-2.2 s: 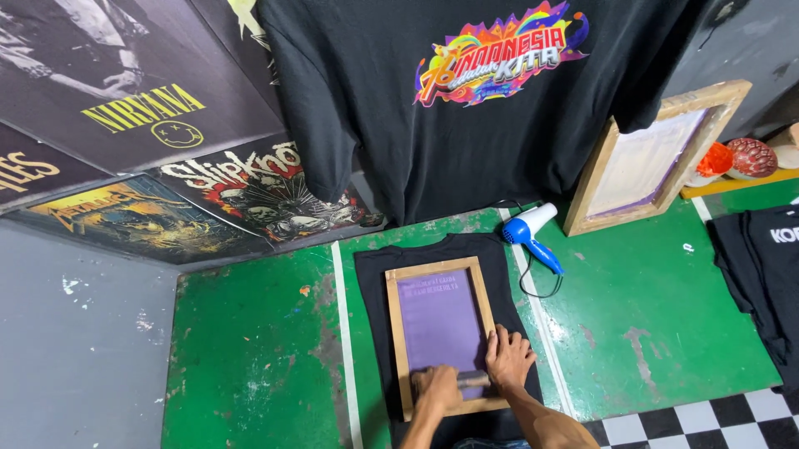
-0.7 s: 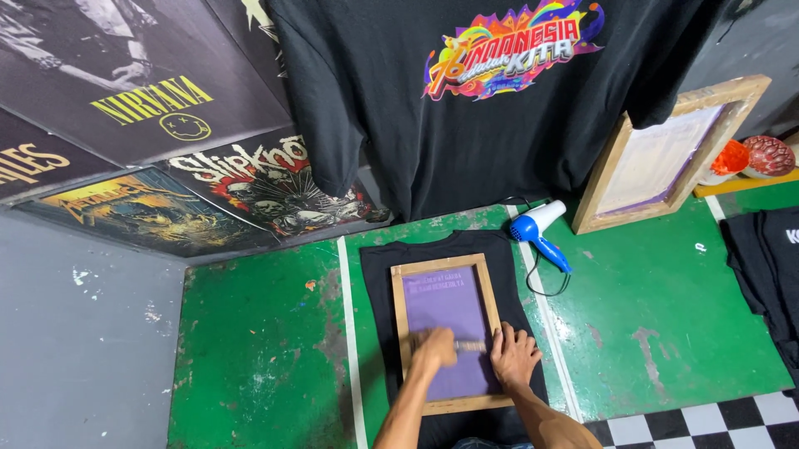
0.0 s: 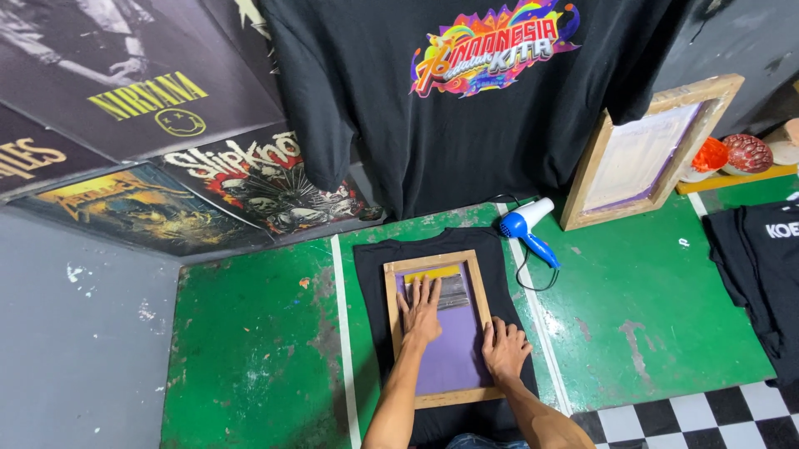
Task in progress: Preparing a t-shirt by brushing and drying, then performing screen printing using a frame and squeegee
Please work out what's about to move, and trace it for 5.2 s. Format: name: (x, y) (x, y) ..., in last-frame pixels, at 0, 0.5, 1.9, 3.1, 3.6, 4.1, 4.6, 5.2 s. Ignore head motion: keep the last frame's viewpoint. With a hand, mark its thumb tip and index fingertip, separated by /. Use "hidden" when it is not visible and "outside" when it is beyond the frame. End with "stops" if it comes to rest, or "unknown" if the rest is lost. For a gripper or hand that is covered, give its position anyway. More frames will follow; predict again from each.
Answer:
left hand: (432, 325)/(438, 280) (438, 376)/(431, 350) (435, 408)/(429, 394) (431, 409)/(429, 395) (436, 413)/(433, 400) (432, 344)/(427, 319) (431, 319)/(437, 279) (440, 300)/(440, 287)
right hand: (488, 326)/(493, 320) (490, 324)/(493, 318) (487, 401)/(488, 380) (493, 370)/(500, 343) (497, 408)/(493, 391) (480, 346)/(490, 320) (488, 311)/(486, 294) (487, 309)/(484, 294)

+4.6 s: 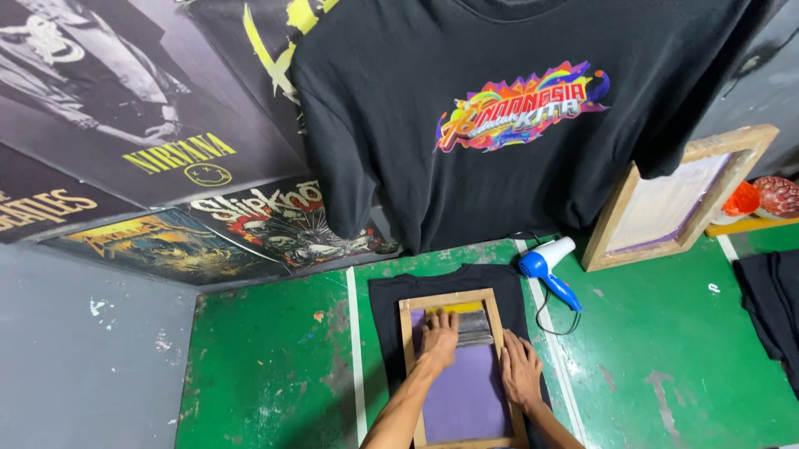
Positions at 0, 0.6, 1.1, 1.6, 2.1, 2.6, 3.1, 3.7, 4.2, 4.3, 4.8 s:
squeegee with yellow blade: (457, 326) (459, 319) (473, 414) (458, 324) (464, 389) (471, 403) (455, 324) (472, 418) (458, 324) (455, 310) (470, 421)
left hand: (445, 352)/(452, 312) (454, 333)/(454, 319) (467, 424)/(465, 410) (450, 337)/(448, 332) (463, 405)/(462, 371) (466, 411)/(461, 405) (451, 338)/(452, 322) (473, 426)/(465, 412) (448, 336)/(448, 331) (450, 324)/(449, 313) (465, 426)/(464, 403)

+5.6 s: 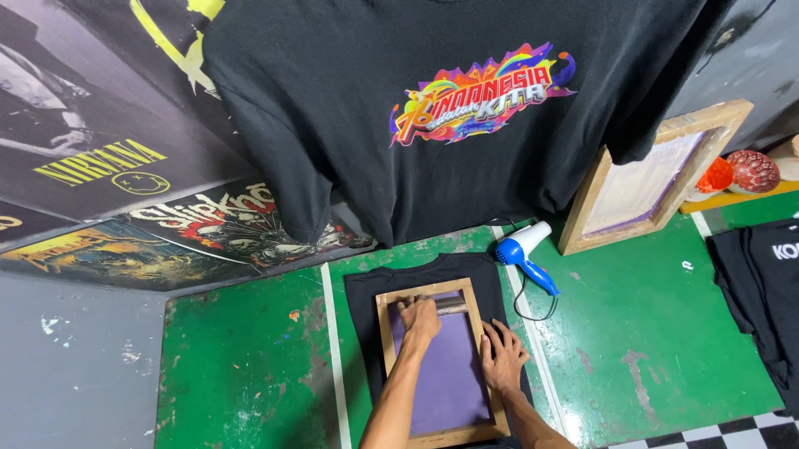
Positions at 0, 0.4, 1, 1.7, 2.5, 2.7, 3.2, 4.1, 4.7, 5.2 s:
squeegee with yellow blade: (436, 307) (446, 386) (438, 356) (426, 325) stops
left hand: (431, 318)/(432, 307) (444, 396)/(443, 371) (431, 365)/(431, 354) (419, 363)/(421, 314) outside/(431, 431) (427, 448)/(429, 433) (426, 447)/(427, 433) outside/(426, 435) (428, 440)/(427, 420) (399, 368)/(380, 356)
right hand: (484, 337)/(480, 324) (484, 338)/(480, 325) (484, 337)/(479, 324) (483, 339)/(481, 324) (494, 440)/(485, 414) (498, 436)/(489, 412) (500, 435)/(489, 415) (500, 440)/(490, 420) (490, 434)/(483, 409) (469, 355)/(489, 334)

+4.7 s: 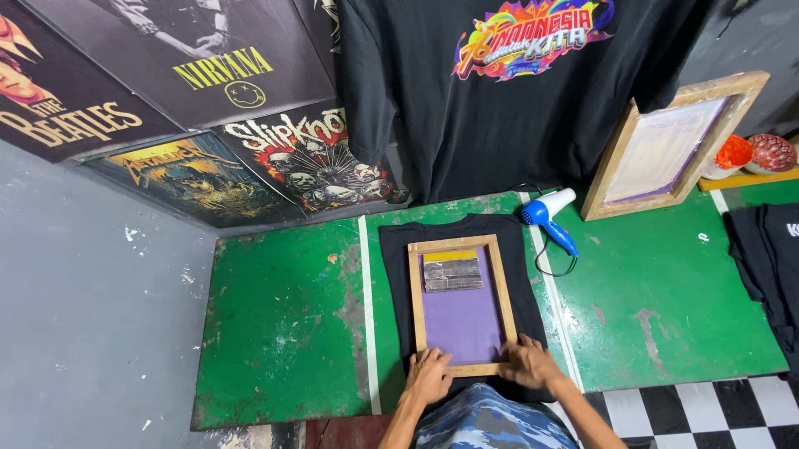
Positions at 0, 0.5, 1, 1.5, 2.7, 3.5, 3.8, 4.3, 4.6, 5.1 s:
wooden screen printing frame with purple mesh: (462, 304) (463, 309) (468, 313) (507, 333) (658, 293) stops
blue and white hair dryer: (544, 212) (544, 212) (544, 212) (544, 212) (544, 212) (544, 212) (544, 212) (539, 219) (554, 271) (526, 299)
left hand: (449, 372)/(449, 357) (424, 316)/(407, 306) (426, 321)/(415, 318) (460, 342)/(447, 343) (615, 305)/(593, 298) (588, 278)/(574, 280) (525, 277)/(523, 282) (494, 290)/(491, 283) (479, 316)/(479, 306) (498, 340)/(495, 330)
right hand: (507, 373)/(501, 353) (490, 308)/(510, 292) (502, 306)/(511, 293) (550, 329)/(557, 317) (698, 295)/(705, 283) (634, 292)/(636, 283) (567, 248)/(572, 250) (537, 254)/(547, 232) (553, 295)/(556, 287) (532, 327)/(545, 325)

